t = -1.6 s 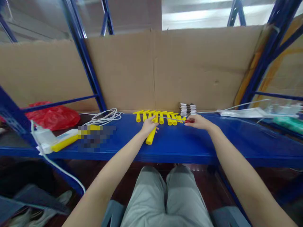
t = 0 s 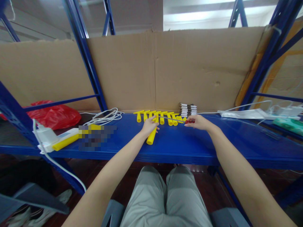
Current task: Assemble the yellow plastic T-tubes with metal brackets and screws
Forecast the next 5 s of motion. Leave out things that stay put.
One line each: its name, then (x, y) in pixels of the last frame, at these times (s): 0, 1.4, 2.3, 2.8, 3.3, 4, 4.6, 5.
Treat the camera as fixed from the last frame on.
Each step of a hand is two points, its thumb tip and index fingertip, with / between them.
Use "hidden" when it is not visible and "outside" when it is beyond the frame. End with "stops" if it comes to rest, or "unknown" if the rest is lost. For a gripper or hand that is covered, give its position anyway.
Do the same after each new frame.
yellow plastic T-tube: (152, 134) (152, 134) (153, 134) (153, 134) (153, 134) (155, 133) (158, 138) (160, 137)
red-handled screwdriver: (180, 120) (180, 121) (181, 121) (189, 124) (192, 125) (197, 126) stops
left hand: (159, 124)/(155, 115) (159, 124)/(155, 115) (160, 125)/(159, 116) (159, 124)/(158, 116) (159, 124)/(158, 115) (159, 123)/(158, 115) (162, 129)/(162, 120) (162, 129)/(163, 122)
right hand: (184, 125)/(187, 125) (184, 126)/(187, 126) (187, 125)/(188, 126) (195, 126)/(193, 125) unknown

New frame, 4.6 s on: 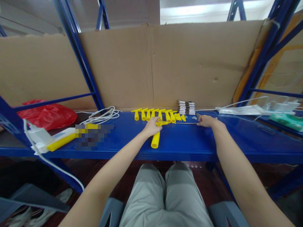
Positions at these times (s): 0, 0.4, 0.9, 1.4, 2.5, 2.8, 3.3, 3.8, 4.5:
black and white card sleeve: (188, 103) (188, 103) (188, 103) (188, 103) (187, 103) (189, 100) (196, 92) (190, 103) (185, 100)
left hand: (160, 127)/(160, 118) (159, 127)/(161, 120) (157, 121)/(158, 117) (157, 122)/(160, 121) (156, 122)/(159, 120) (156, 122)/(159, 120) (154, 121)/(158, 119) (153, 120)/(156, 119) (162, 128)/(154, 132)
right hand: (196, 123)/(197, 123) (195, 123)/(197, 123) (195, 121)/(195, 121) (196, 110)/(196, 111) (188, 104)/(192, 104) (192, 102)/(195, 101) (199, 94)/(204, 93) (192, 104)/(196, 104) (187, 104)/(192, 107)

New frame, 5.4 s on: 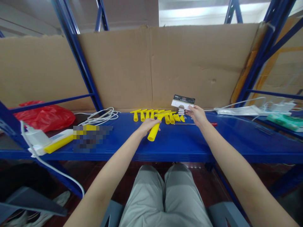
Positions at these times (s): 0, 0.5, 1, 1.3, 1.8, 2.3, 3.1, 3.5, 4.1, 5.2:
yellow plastic T-tube: (155, 127) (154, 121) (152, 116) (153, 116) (156, 115) (163, 119) (176, 125) (175, 128) stops
black and white card sleeve: (183, 102) (182, 103) (173, 109) (170, 114) (168, 117) (168, 114) (168, 114) (168, 114) (170, 112) (165, 114)
right hand: (187, 106)/(190, 107) (185, 105)/(189, 108) (178, 109)/(182, 111) (175, 114)/(178, 115) (173, 116)/(177, 116) (173, 114)/(177, 116) (173, 113)/(177, 116) (173, 112)/(177, 116) (175, 110)/(179, 113) (169, 121)/(171, 119)

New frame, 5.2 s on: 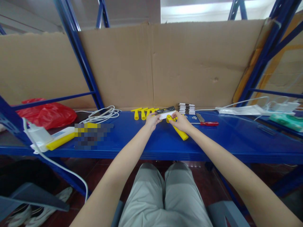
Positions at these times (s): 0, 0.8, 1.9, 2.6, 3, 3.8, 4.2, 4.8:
yellow plastic T-tube: (176, 127) (176, 129) (180, 129) (213, 112) (236, 124) (240, 121) (248, 124) (254, 126)
black and white card sleeve: (166, 113) (165, 114) (171, 112) (206, 96) (226, 112) (233, 114) (233, 113) (237, 114)
left hand: (161, 116)/(158, 111) (160, 116)/(157, 111) (164, 115)/(160, 111) (162, 115)/(160, 112) (164, 116)/(161, 112) stops
right hand: (170, 120)/(171, 117) (170, 124)/(164, 117) (174, 124)/(167, 117) (206, 107)/(201, 103) (228, 120)/(226, 119) (232, 122)/(231, 121) (233, 119)/(232, 118) (235, 119)/(233, 118)

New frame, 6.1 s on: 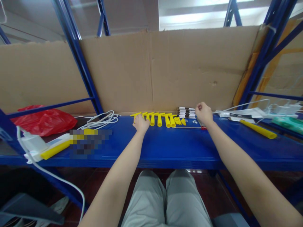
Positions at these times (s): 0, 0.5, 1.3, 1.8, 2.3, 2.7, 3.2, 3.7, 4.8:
yellow plastic T-tube: (135, 118) (136, 118) (134, 116) (158, 108) (176, 117) (178, 117) (178, 121) (168, 134) (158, 135)
left hand: (146, 120)/(143, 115) (140, 123)/(135, 118) (135, 120)/(133, 118) (155, 114)/(153, 109) (171, 124)/(172, 117) (173, 125)/(174, 118) (171, 122)/(172, 122) (166, 121)/(166, 119) (165, 131)/(165, 124)
right hand: (198, 108)/(195, 108) (198, 118)/(195, 117) (201, 119)/(198, 116) (190, 117)/(190, 116) (188, 111)/(184, 114) (194, 110)/(190, 113) (190, 115)/(190, 115) (179, 122)/(179, 124) (181, 120)/(181, 121)

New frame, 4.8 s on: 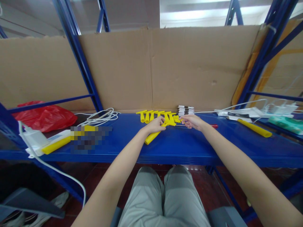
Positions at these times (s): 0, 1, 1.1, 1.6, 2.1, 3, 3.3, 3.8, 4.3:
yellow plastic T-tube: (157, 132) (158, 129) (158, 129) (158, 129) (159, 128) stops
flat metal strip: hidden (200, 119) (200, 119) (176, 116) (172, 121) stops
left hand: (164, 129)/(165, 122) (163, 129)/(164, 122) (163, 129)/(164, 122) (163, 129)/(164, 121) (164, 127)/(165, 120) (164, 127)/(170, 122) stops
right hand: (180, 118)/(180, 119) (195, 116)/(201, 121) (196, 116)/(201, 121) (181, 117)/(184, 118) (175, 123)/(179, 125) (172, 127)/(178, 129) (172, 128)/(179, 130) (174, 129)/(177, 131) (173, 129)/(179, 130)

